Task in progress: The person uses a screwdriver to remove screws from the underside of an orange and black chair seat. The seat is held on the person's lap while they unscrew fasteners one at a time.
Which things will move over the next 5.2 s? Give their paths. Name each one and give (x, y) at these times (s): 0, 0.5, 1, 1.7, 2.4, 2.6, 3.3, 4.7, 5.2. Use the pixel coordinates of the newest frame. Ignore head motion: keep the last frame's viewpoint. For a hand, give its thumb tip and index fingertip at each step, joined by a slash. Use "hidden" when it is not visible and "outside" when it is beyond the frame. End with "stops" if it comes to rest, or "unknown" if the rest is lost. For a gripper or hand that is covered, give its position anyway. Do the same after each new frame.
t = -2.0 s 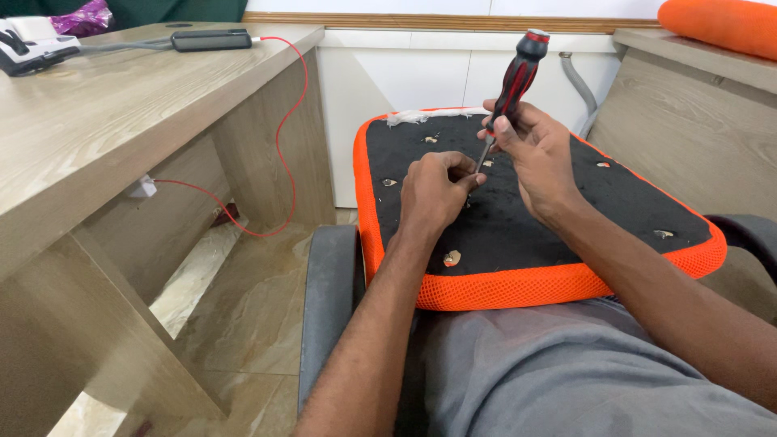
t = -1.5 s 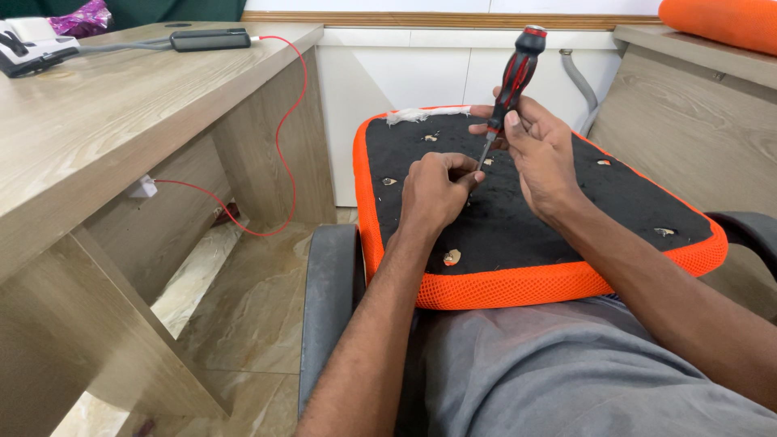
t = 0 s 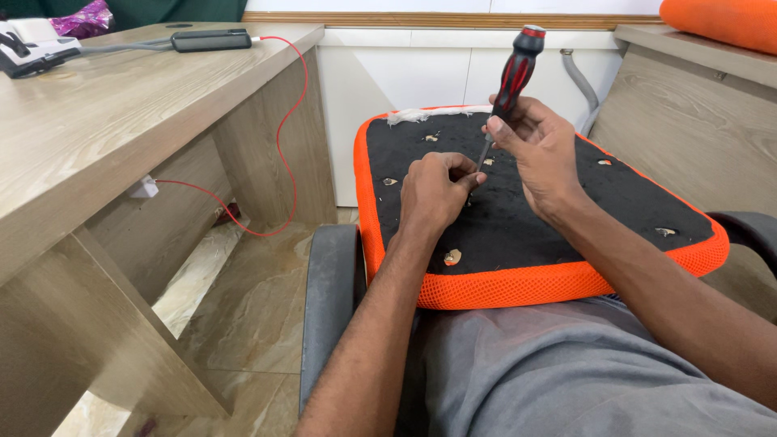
red and black screwdriver: (507, 93) (505, 92) (525, 95) (585, 120) (558, 146) (560, 144) (571, 129) (607, 102) (661, 110)
orange and black chair seat: (522, 205) (522, 205) (522, 205) (522, 205) (522, 205) (521, 203) (518, 199) (508, 176) (492, 171)
small black screw: (469, 198) (469, 198) (472, 195) hidden hidden hidden hidden hidden (456, 145)
left hand: (483, 177)/(475, 175) (485, 178)/(475, 175) (477, 202)/(472, 176) (471, 190)/(464, 169) (487, 199)/(462, 178) (556, 258)/(497, 159) (514, 281)/(489, 199) (498, 196)/(466, 168) (585, 261)/(575, 206)
right hand: (492, 122)/(493, 104) (498, 120)/(493, 100) (519, 116)/(516, 93) (551, 127)/(563, 115) (532, 158)/(533, 142) (534, 157)/(537, 141) (541, 129)/(554, 118) (598, 75)/(598, 86) (639, 83)/(659, 86)

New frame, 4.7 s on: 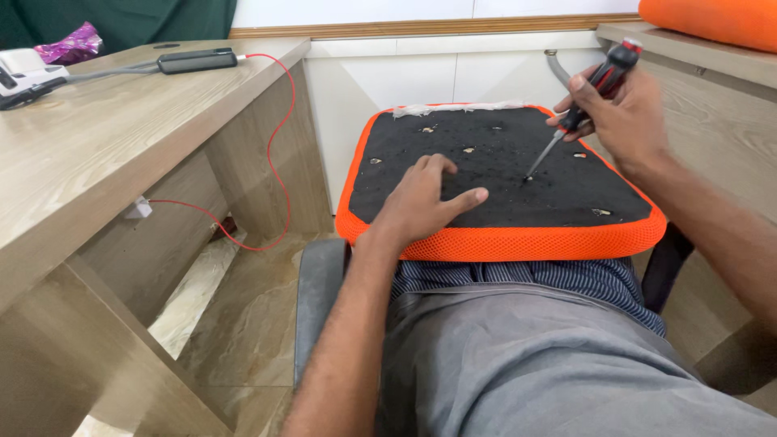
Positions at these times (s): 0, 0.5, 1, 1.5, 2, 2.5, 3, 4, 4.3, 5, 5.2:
red and black screwdriver: (584, 103) (637, 109) (624, 122) (609, 123) (604, 123) (587, 119) (579, 120) (570, 119) stops
orange and black chair seat: (492, 180) (476, 176) (469, 172) (462, 170) stops
small black screw: hidden (586, 200) (562, 205) (543, 205) (545, 205) (544, 205) hidden hidden hidden hidden hidden
left hand: (483, 201)/(451, 173) (571, 261)/(559, 206) (529, 248)/(514, 202) (502, 195)/(493, 194) (523, 196)/(542, 184) (551, 195)/(552, 190) (549, 200)/(550, 193) (548, 198)/(544, 189) (550, 200)/(546, 191) (550, 203)/(543, 197) (552, 195)/(548, 189)
right hand: (573, 77)/(574, 88) (613, 83)/(633, 86) (604, 95)/(610, 102) (591, 94)/(601, 100) (583, 101)/(597, 101) (573, 93)/(569, 102) (572, 83)/(580, 92) (566, 87)/(578, 68) (582, 87)/(581, 82) (607, 99)/(576, 103) (595, 97)/(567, 96)

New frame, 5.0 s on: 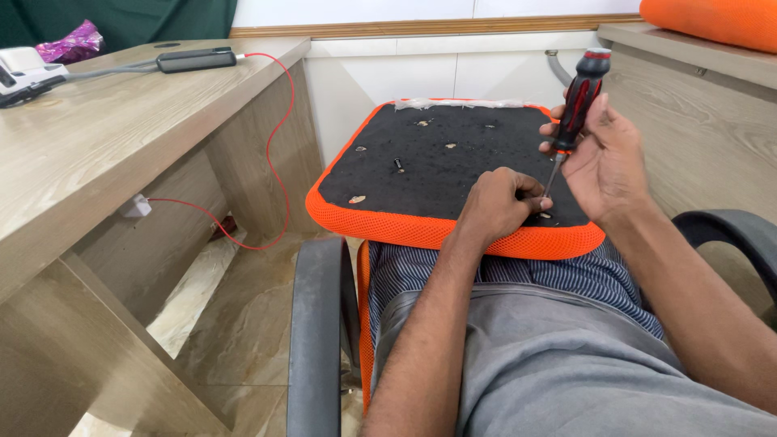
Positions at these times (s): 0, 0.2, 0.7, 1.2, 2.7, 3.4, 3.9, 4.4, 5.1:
right hand: (605, 100)/(574, 104) (594, 98)/(566, 97) (599, 102)/(569, 95) (604, 105)/(573, 99) (593, 107)/(570, 108) (587, 105)/(563, 97) (599, 108)/(567, 102) (596, 108)/(567, 104) (590, 106)/(559, 103)

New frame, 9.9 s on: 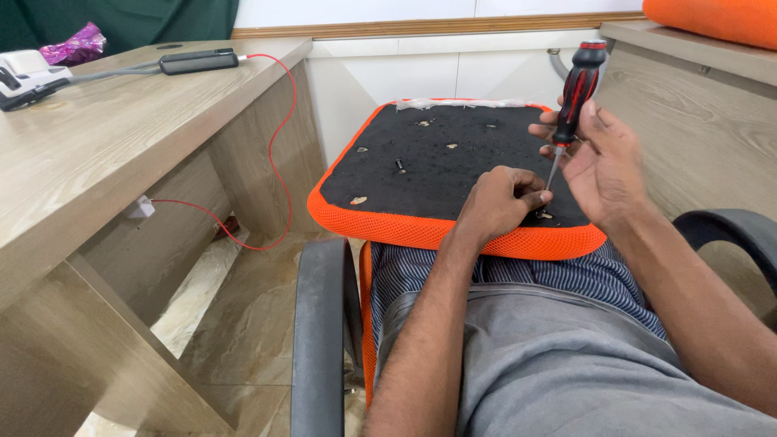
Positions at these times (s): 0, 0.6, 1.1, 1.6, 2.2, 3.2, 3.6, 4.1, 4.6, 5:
right hand: (591, 107)/(565, 108) (584, 104)/(566, 99) (591, 103)/(567, 102) (596, 105)/(572, 102) (597, 103)/(578, 108) (587, 102)/(564, 93) (593, 98)/(566, 89) (604, 102)/(573, 92) (614, 96)/(575, 94) (602, 100)/(572, 96)

